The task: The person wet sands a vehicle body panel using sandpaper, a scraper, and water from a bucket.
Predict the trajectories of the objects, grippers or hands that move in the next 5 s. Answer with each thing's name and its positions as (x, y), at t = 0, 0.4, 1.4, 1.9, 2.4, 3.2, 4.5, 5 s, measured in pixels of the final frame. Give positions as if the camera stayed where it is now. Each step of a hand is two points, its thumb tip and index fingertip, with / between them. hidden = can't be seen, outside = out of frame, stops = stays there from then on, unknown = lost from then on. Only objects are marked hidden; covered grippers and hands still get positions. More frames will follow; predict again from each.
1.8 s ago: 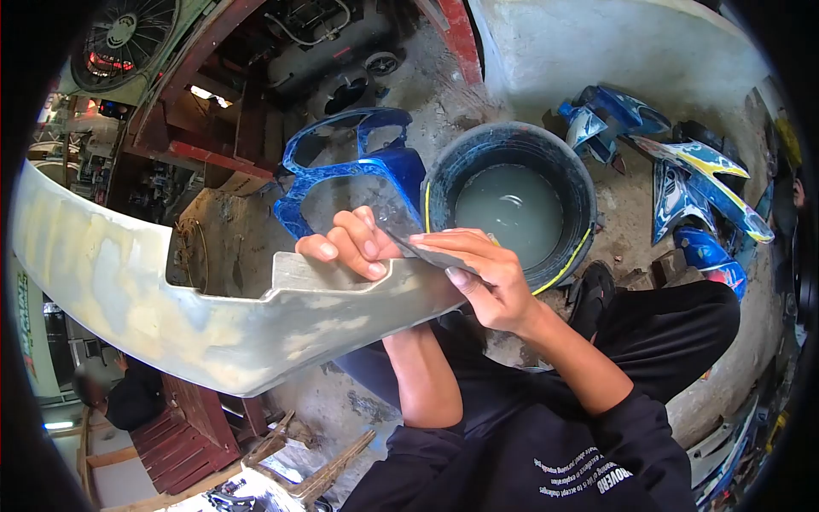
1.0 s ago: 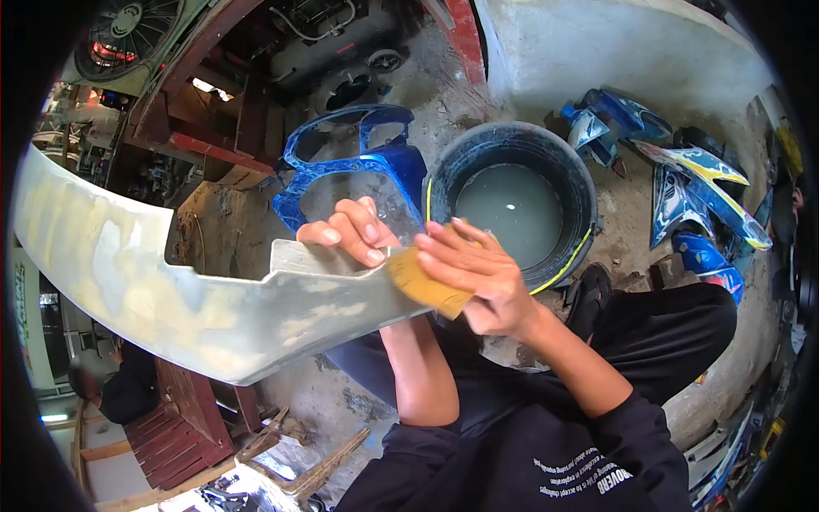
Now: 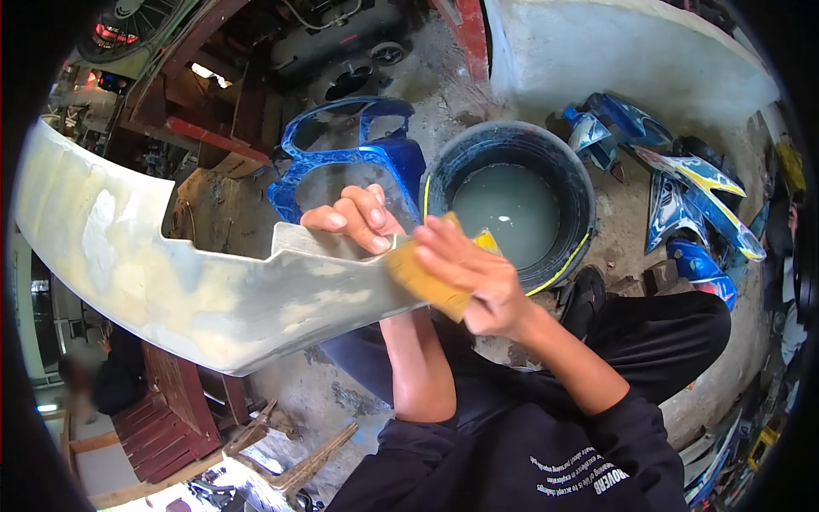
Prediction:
long white-grey body panel: (238, 302) (244, 305) (251, 317) (250, 322) (247, 361) (215, 338) (361, 169) (319, 197)
yellow-backed sandpaper sheet: (431, 271) (478, 248) (462, 239) (471, 236) (497, 247) (499, 260) (499, 288) (493, 308)
left hand: (340, 266)/(333, 225) (330, 264)/(327, 228) (306, 286)/(329, 240) (310, 292)/(350, 238) (347, 293)/(379, 288) (323, 295)/(359, 298) (387, 151)/(390, 165) (340, 174)/(349, 187)
right hand: (460, 280)/(427, 243) (483, 267)/(469, 237) (483, 259)/(475, 250) (477, 266)/(469, 263) (498, 268)/(493, 264) (509, 293)/(492, 259) (529, 323)/(492, 284) (521, 329)/(481, 299)

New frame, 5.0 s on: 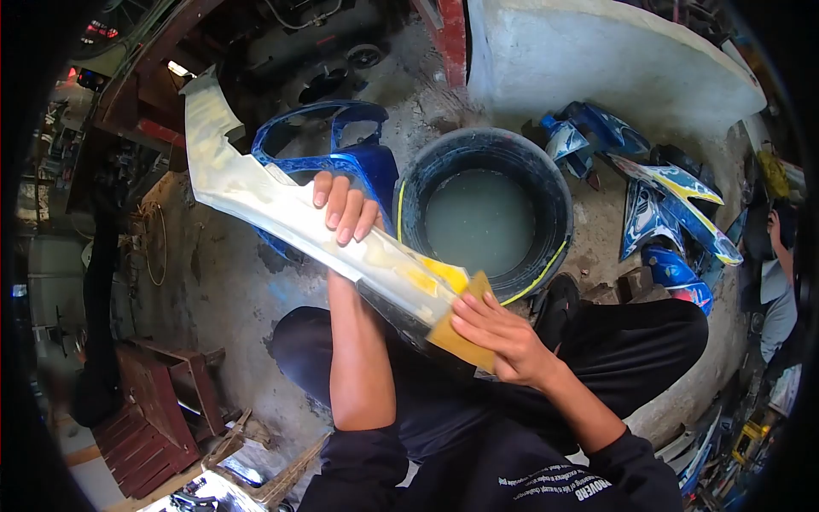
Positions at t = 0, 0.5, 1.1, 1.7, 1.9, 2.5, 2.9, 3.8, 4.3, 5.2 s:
long white-grey body panel: (288, 214) (266, 225) (267, 221) (244, 240) (240, 243) (254, 238) (262, 234) (258, 236) (250, 244) (233, 240)
yellow-backed sandpaper sheet: (468, 325) (483, 336) (446, 319) (443, 314) (471, 310) (411, 291) (399, 268) (417, 290) (450, 304) (403, 306)
left hand: (310, 188)/(319, 203) (285, 195)/(298, 209) (298, 198)/(307, 209) (263, 211)/(278, 220) (260, 215)/(277, 222) (272, 211)/(287, 219) (287, 208)/(301, 222) (287, 215)/(304, 225) (279, 221)/(298, 229) (292, 231)/(318, 235)
right hand: (498, 345)/(456, 317) (503, 350)/(463, 326) (480, 342)/(434, 313) (488, 337)/(435, 310) (499, 334)/(453, 303) (460, 318)/(407, 288) (448, 300)/(400, 268) (461, 315)/(413, 284) (476, 322)/(432, 294) (430, 323)/(383, 297)

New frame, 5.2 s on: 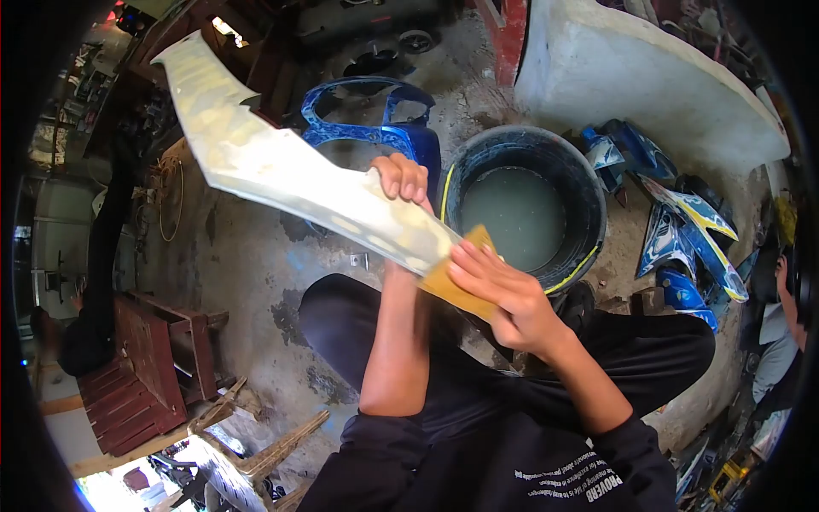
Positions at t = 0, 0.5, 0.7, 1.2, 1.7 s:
long white-grey body panel: (297, 179) (283, 187) (284, 178) (289, 176) (275, 179)
yellow-backed sandpaper sheet: (463, 275) (468, 269) (459, 276) (458, 267) (431, 266)
left hand: (366, 180)/(389, 191) (371, 186)/(396, 193) (378, 193)/(403, 195) (389, 179)/(402, 196) (383, 191)/(401, 198)
right hand: (483, 297)/(448, 262) (481, 298)/(450, 264) (484, 286)/(454, 265) (475, 295)/(454, 259) (465, 297)/(436, 260)

